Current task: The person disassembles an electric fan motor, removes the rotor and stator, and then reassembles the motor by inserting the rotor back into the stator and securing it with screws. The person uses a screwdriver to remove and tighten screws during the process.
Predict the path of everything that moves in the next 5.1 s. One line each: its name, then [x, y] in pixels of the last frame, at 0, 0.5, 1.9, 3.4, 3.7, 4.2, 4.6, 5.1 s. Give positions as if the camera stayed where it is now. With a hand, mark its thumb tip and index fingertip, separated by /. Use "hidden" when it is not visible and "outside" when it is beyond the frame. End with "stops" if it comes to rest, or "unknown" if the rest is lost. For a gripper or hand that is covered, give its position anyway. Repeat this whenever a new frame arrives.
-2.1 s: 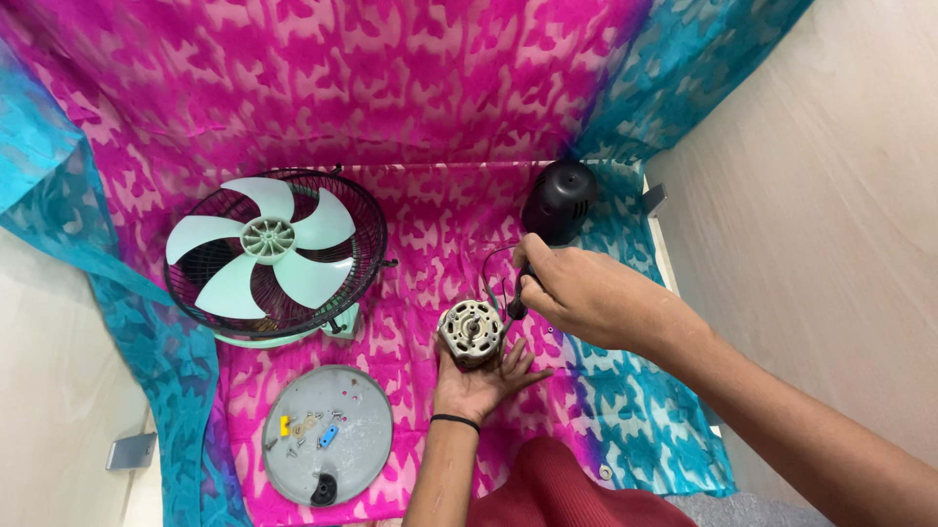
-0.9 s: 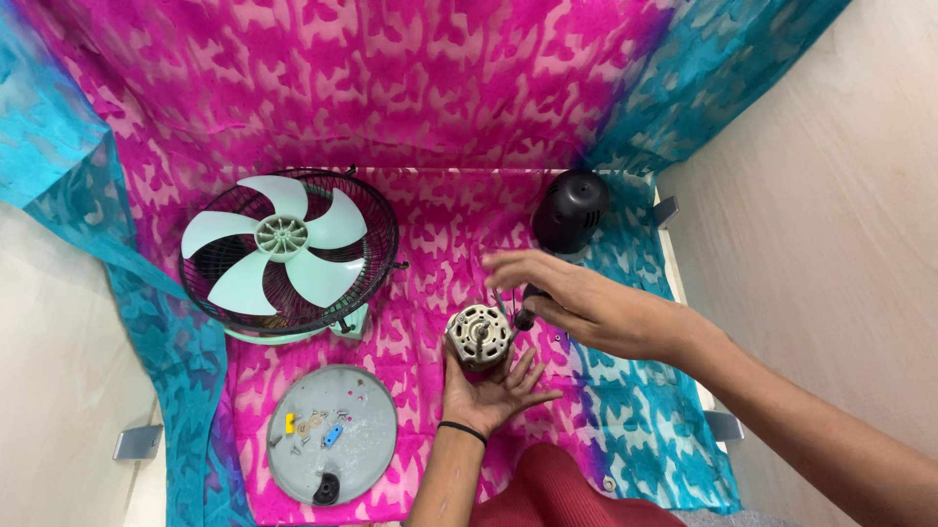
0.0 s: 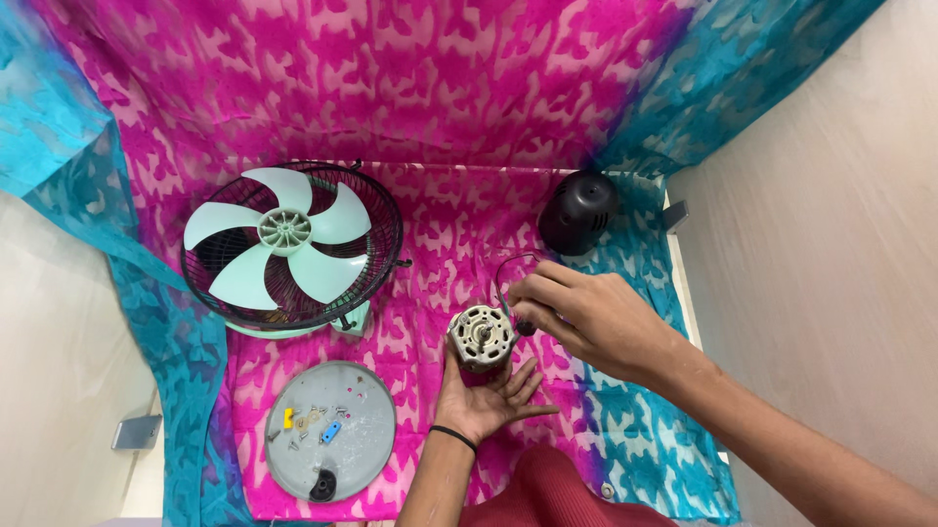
right hand: [521, 316]/[509, 297] [510, 321]/[498, 303] [523, 307]/[549, 303] [522, 302]/[516, 268] [530, 294]/[538, 221] [526, 308]/[518, 248] [531, 293]/[546, 252] [514, 327]/[493, 261]

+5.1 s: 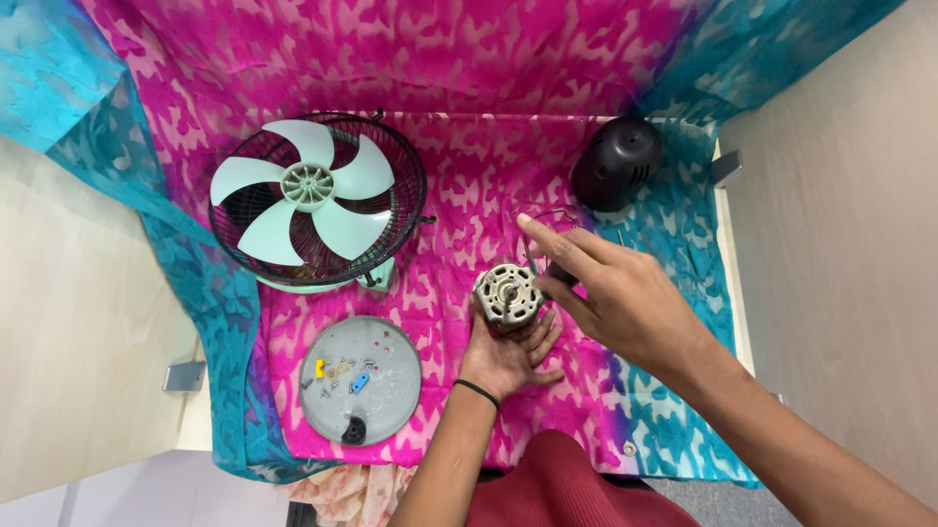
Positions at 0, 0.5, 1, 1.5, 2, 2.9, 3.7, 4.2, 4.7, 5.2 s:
right hand: [543, 287]/[522, 215] [563, 279]/[566, 206] [558, 258]/[550, 198] [576, 243]/[570, 171] [564, 266]/[535, 207] [564, 275]/[513, 221] [555, 275]/[571, 243] [559, 269]/[556, 210] [563, 249]/[602, 257] [558, 276]/[579, 245]

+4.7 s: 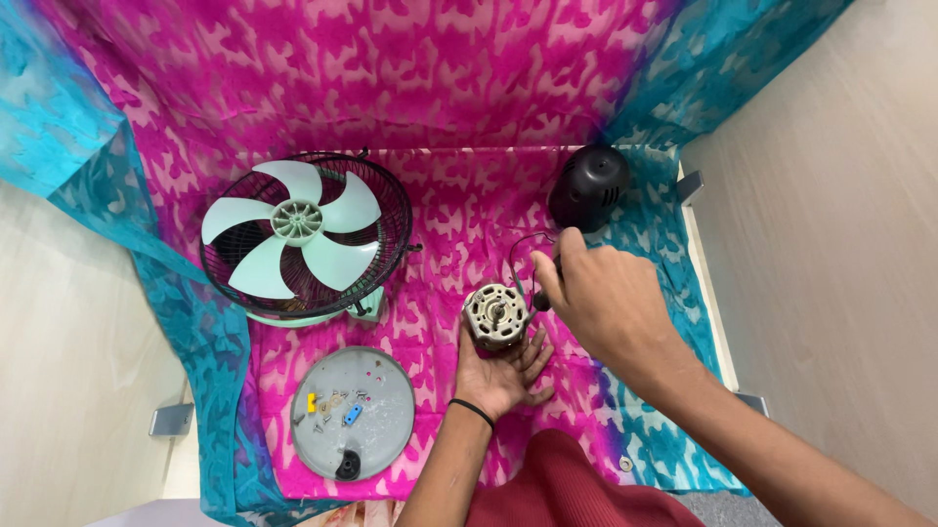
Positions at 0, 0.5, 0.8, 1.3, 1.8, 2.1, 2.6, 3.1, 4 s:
black-handled screwdriver: [542, 299] [542, 298] [538, 299] [540, 306] [551, 294] [539, 296] [537, 309] [540, 317] [594, 308]
right hand: [541, 262]/[578, 268] [537, 287]/[554, 257] [531, 274]/[570, 273] [530, 302]/[565, 283] [550, 259]/[598, 270] [537, 292]/[543, 260] [529, 277]/[574, 290] [541, 316]/[541, 269] [599, 295]/[620, 284]

